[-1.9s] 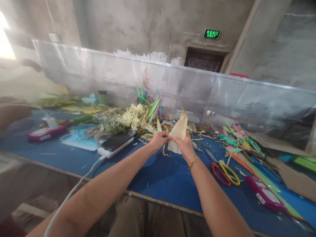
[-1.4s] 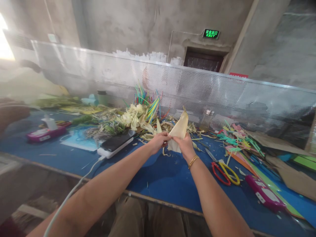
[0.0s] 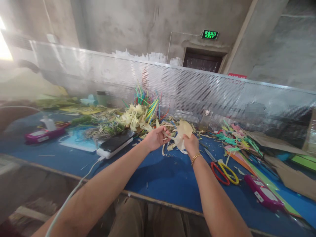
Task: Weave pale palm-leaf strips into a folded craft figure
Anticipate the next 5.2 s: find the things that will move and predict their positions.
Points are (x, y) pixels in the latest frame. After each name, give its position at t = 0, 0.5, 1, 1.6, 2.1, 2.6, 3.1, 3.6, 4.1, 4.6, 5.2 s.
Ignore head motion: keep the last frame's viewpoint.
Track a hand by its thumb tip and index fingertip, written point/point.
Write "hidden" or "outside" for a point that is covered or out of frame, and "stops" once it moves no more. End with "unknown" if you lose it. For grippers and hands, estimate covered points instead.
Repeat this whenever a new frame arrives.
pale palm leaf strips: (183, 134) (178, 133) (180, 135) (177, 134) (177, 134) (177, 134) (177, 136) (187, 140) (178, 134) (173, 137) (174, 137)
left hand: (166, 127)/(165, 131) (171, 134)/(168, 134) (165, 128)/(162, 126) (174, 139)/(170, 141) (175, 140)/(169, 142) (173, 137)/(170, 139) (171, 135)/(168, 137) (160, 123)/(158, 125) (168, 128)/(166, 133) (173, 138)/(167, 139) (173, 138)/(168, 140)
right hand: (184, 135)/(184, 136) (177, 136)/(177, 134) (177, 137)/(178, 136) (173, 138)/(175, 134) (173, 140)/(174, 136) (174, 138)/(175, 136) (176, 138)/(176, 136) (189, 137)/(190, 136) (177, 137)/(177, 135) (173, 137)/(172, 135) (172, 138)/(171, 137)

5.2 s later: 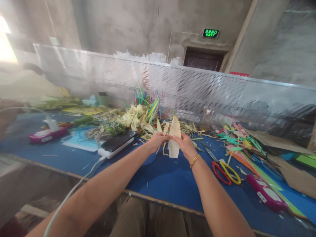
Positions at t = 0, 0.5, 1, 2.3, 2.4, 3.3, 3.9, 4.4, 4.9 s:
pale palm leaf strips: (174, 137) (175, 137) (199, 133) (173, 136) (173, 136) (196, 134) (172, 137) (171, 137) (160, 132)
left hand: (174, 138)/(168, 139) (168, 131)/(167, 134) (148, 123)/(146, 126) (174, 138)/(168, 139) (174, 138)/(167, 140) (149, 117)/(147, 121) (175, 138)/(168, 140) (174, 139)/(169, 141) (158, 120)/(158, 122)
right hand: (173, 137)/(172, 137) (177, 137)/(177, 136) (195, 132)/(196, 133) (173, 138)/(174, 141) (173, 138)/(174, 142) (192, 133)/(193, 135) unknown

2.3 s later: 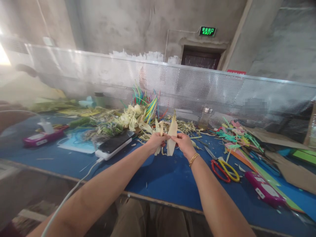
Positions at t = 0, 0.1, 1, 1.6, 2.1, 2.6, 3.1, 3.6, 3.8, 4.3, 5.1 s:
pale palm leaf strips: (172, 135) (172, 136) (194, 133) (171, 137) (169, 137) (158, 131) (166, 134) (174, 135) (175, 136) (189, 136) (177, 129)
left hand: (172, 137)/(166, 139) (173, 138)/(166, 139) (146, 117)/(144, 121) (173, 138)/(167, 139) (173, 138)/(167, 140) (156, 120)/(156, 121) (175, 140)/(172, 142) (178, 148)/(175, 149) (180, 152)/(173, 154) (173, 134)/(174, 140) (177, 140)/(177, 145)
right hand: (171, 137)/(173, 140) (171, 138)/(173, 141) (191, 132)/(191, 134) unknown

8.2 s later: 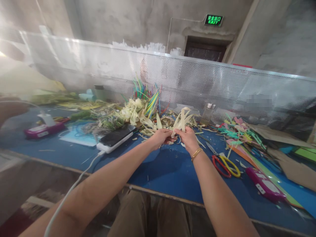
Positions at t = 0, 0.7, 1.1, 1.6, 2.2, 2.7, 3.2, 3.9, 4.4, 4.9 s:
pale palm leaf strips: (180, 124) (181, 123) (181, 123) (179, 123) (183, 124) (172, 120) (177, 120) (174, 120) (174, 124) (174, 124)
left hand: (175, 132)/(176, 136) (175, 132)/(175, 136) (176, 134)/(175, 138) (177, 136)/(175, 139) (178, 139)/(176, 142) (171, 131)/(169, 133) (176, 134)/(173, 134) (173, 131)/(171, 131) (172, 134)/(171, 134) (171, 133)/(170, 135)
right hand: (175, 129)/(177, 130) (176, 129)/(178, 131) (176, 130)/(177, 132) (175, 131)/(177, 131) (175, 129)/(178, 132) (182, 126)/(180, 128) (178, 127)/(179, 127) (180, 126)/(182, 128) (173, 130)/(175, 131) (172, 130)/(175, 132)

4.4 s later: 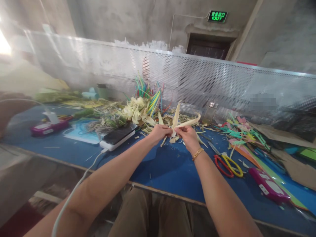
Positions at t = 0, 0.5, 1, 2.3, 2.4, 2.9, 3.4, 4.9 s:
pale palm leaf strips: (176, 123) (176, 123) (177, 122) (181, 127) (181, 129) (184, 137) (181, 122) (177, 148)
left hand: (174, 132)/(173, 133) (174, 132)/(172, 134) (176, 131)/(174, 133) (178, 140)/(174, 140) (178, 142)/(175, 142) (176, 150)/(173, 148) (174, 139)/(171, 138) (178, 127)/(180, 130)
right hand: (175, 129)/(178, 130) (174, 128)/(178, 131) (175, 127)/(179, 130) (180, 126)/(180, 125) (181, 126)/(180, 124) (196, 119)/(194, 126) (212, 119)/(204, 123) (169, 128)/(169, 134)

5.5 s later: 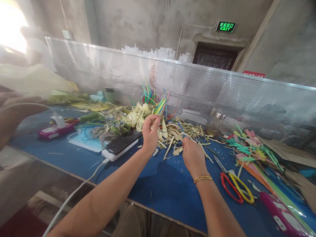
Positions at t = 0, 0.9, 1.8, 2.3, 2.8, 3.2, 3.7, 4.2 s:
pale palm leaf strips: hidden hidden (186, 164) (185, 160) (183, 164) (181, 168) (178, 173) (178, 161)
left hand: (158, 120)/(160, 121) (169, 129)/(170, 132) (180, 143)/(183, 144) (180, 142)/(176, 144) (175, 130)/(174, 118) (166, 180)/(168, 186) (175, 179)/(176, 190) (171, 167)/(171, 172)
right hand: (185, 144)/(183, 147) (185, 145)/(182, 145) (177, 145)/(175, 152) (174, 146)/(174, 149) (180, 145)/(180, 152) (174, 181)/(174, 186) (183, 177)/(185, 180) (180, 162)/(182, 161)

